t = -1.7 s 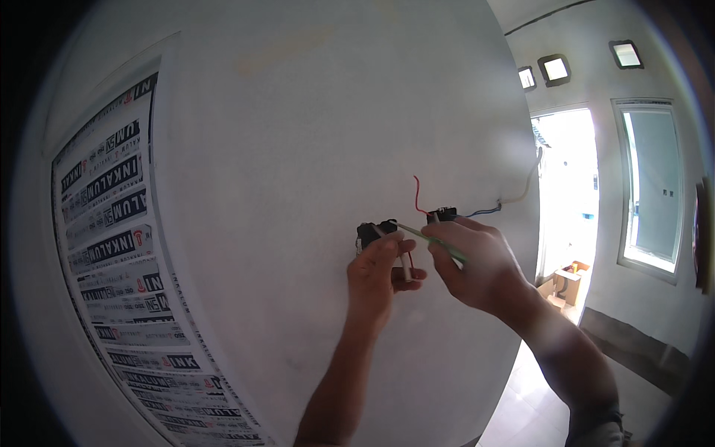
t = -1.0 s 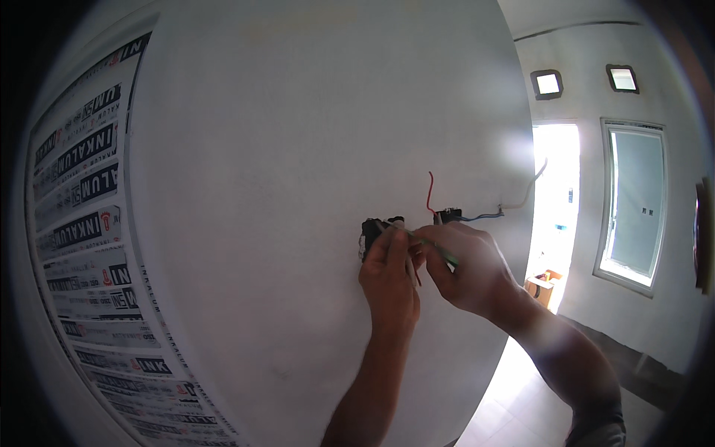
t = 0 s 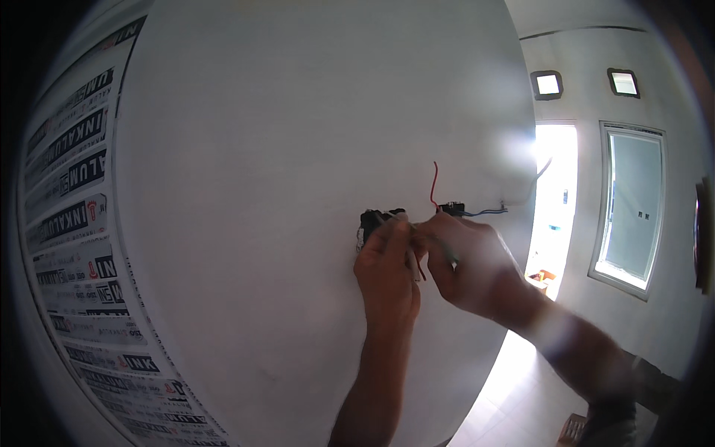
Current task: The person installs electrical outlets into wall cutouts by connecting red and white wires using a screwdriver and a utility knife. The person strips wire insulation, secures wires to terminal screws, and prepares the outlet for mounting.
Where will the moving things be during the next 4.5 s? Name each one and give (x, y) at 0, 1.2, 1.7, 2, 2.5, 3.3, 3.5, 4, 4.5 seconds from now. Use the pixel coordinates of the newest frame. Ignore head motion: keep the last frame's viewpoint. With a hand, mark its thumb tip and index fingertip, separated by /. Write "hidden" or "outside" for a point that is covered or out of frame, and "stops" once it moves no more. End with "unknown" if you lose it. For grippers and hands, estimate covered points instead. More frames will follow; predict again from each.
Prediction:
green-handled screwdriver: (438, 245) (436, 230) (435, 231) (433, 235) (438, 237) (429, 224) (433, 230) (442, 246) (437, 240)
short red wire and white cable bunch: (417, 260) (417, 260) (421, 261) (422, 260) (424, 259) (430, 253) (429, 256) (425, 261) (426, 261)
right hand: (430, 245)/(429, 241) (432, 240)/(429, 235) (436, 236)/(432, 231) (442, 254)/(423, 235) (439, 245)/(424, 231) (438, 230)/(431, 226) (441, 246)/(422, 228) stops

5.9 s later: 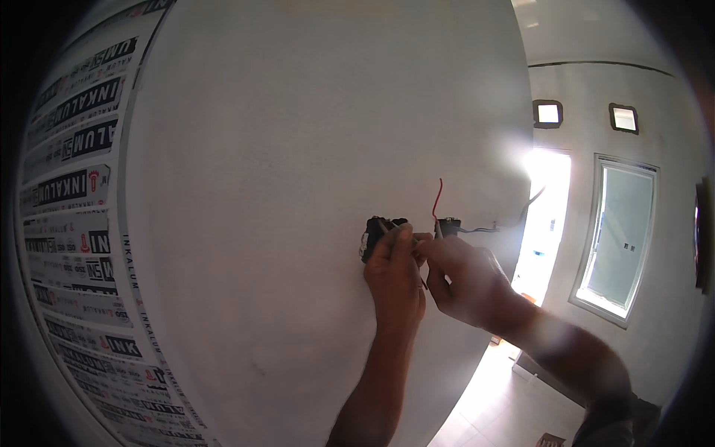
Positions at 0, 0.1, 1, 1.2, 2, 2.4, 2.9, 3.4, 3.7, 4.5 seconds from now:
green-handled screwdriver: (430, 253) (434, 255) (422, 242) (434, 245) (427, 234) (428, 238) (429, 244) (431, 249) (434, 258) (407, 309)
short red wire and white cable bunch: (419, 272) (418, 273) (409, 267) (418, 265) (423, 261) (426, 262) (422, 261) (428, 269) (429, 273) (431, 229)
left hand: (406, 229)/(411, 226) (403, 228)/(410, 227) (398, 227)/(405, 223) (399, 226)/(410, 222) (397, 225)/(412, 217) (404, 226)/(420, 218) (398, 225)/(419, 216) (413, 230)/(426, 225) (411, 237)/(427, 228) (423, 234)/(427, 220)
right hand: (431, 269)/(424, 252) (429, 258)/(421, 246) (427, 243)/(418, 240) (429, 252)/(425, 245) (429, 235)/(431, 230) (429, 256)/(426, 238) (437, 256)/(427, 235) (433, 257)/(428, 236) (431, 266)/(427, 247) (396, 314)/(401, 296)

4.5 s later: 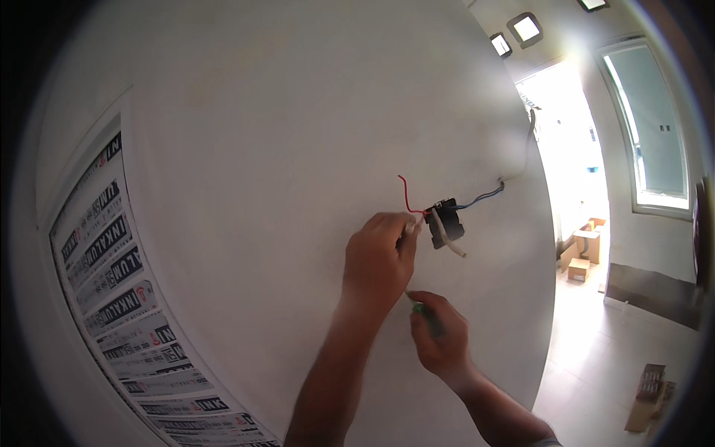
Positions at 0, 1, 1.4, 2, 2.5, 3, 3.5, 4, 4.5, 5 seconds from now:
green-handled screwdriver: (421, 310) (393, 303) (392, 300) (399, 300) (407, 277) (411, 238) (403, 253) (405, 246) (408, 242) (418, 243)
short red wire and white cable bunch: (410, 227) (383, 258) (387, 257) (388, 255) (397, 252) (392, 230) stops
left hand: (404, 236)/(402, 220) (375, 259)/(374, 265) (372, 257)/(374, 265) (373, 259)/(374, 266) (383, 246)/(387, 259) (384, 244)/(405, 239) (380, 244)/(395, 235) (384, 240)/(397, 232) stops
right hand: (412, 318)/(411, 300) (387, 291)/(383, 271) (383, 289)/(379, 275) (388, 289)/(384, 276) (407, 267)/(399, 267) (405, 244)/(406, 243) (405, 263)/(399, 244) (415, 258)/(418, 239) (411, 249)/(425, 251) (424, 262)/(435, 260)

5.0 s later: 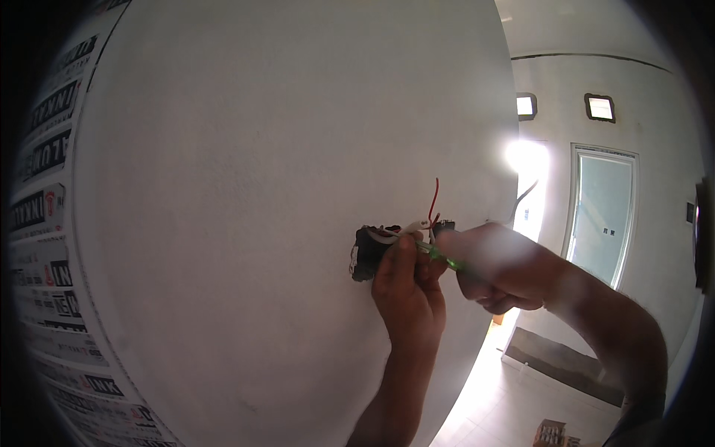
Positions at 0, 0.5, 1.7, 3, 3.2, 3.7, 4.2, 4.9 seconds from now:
short red wire and white cable bunch: (410, 229) (417, 230) (414, 232) (409, 233) (407, 239) (407, 226) (402, 228) (391, 231)
left hand: (399, 242)/(415, 231) (403, 233)/(420, 234) (401, 235)/(420, 231) (400, 242)/(416, 249) (398, 244)/(413, 243) (401, 234)/(420, 227) (399, 234)/(418, 230) (381, 239)/(403, 234)
right hand: (440, 275)/(446, 276) (452, 268)/(452, 261) (440, 264)/(455, 273) (456, 277)/(455, 260) (458, 289)/(450, 275) (451, 260)/(459, 261) (462, 258)/(461, 254) (459, 274)/(448, 252)

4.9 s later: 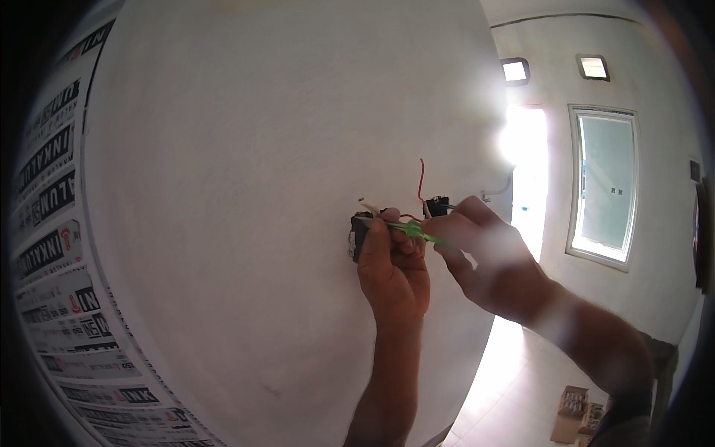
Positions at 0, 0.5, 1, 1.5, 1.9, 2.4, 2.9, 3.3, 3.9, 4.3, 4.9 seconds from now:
green-handled screwdriver: (414, 229) (523, 288) (520, 284) (510, 336) (490, 412) (482, 441) (483, 443) outside outside stops
short red wire and white cable bunch: (382, 213) (394, 222) (396, 255) (396, 255) (396, 255) (396, 255) (396, 255) (396, 255) (396, 255) (396, 255) (392, 192)
left hand: (374, 222)/(393, 215) (374, 231)/(386, 211) (365, 247)/(378, 227) (346, 224)/(351, 213) (343, 222)/(351, 214) (344, 218)/(348, 212) (328, 216)/(326, 216) (337, 216)/(336, 212) (344, 217)/(332, 214) (351, 214)/(330, 227) (382, 230)/(374, 228)
right hand: (449, 247)/(435, 227) (532, 305)/(538, 294) (532, 295)/(536, 283) (521, 340)/(522, 334) (495, 412)/(496, 410) (485, 442)/(488, 441) (484, 442)/(485, 442) (486, 446)/(487, 446) outside stops

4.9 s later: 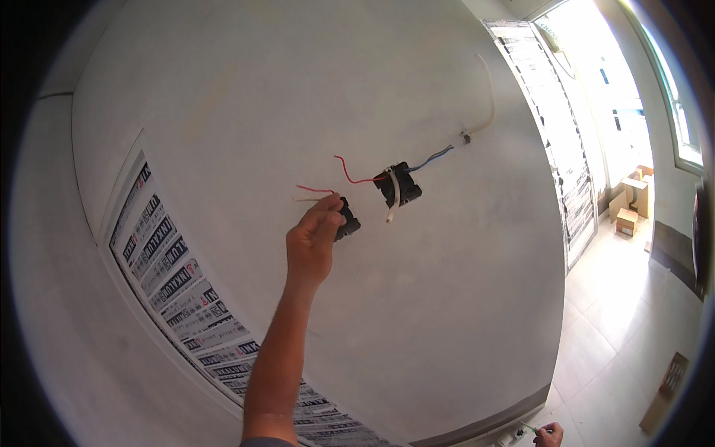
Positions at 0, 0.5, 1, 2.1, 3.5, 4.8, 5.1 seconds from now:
green-handled screwdriver: (538, 431) (538, 438) outside outside (534, 437) (534, 437) hidden
left hand: (337, 216)/(342, 213) (352, 241)/(342, 243) (354, 232)/(350, 232) outside outside outside (517, 405)/(518, 411)
right hand: (537, 430)/(541, 430) (540, 437)/(542, 438) outside outside (536, 446)/(540, 444) outside (599, 428)/(599, 422)

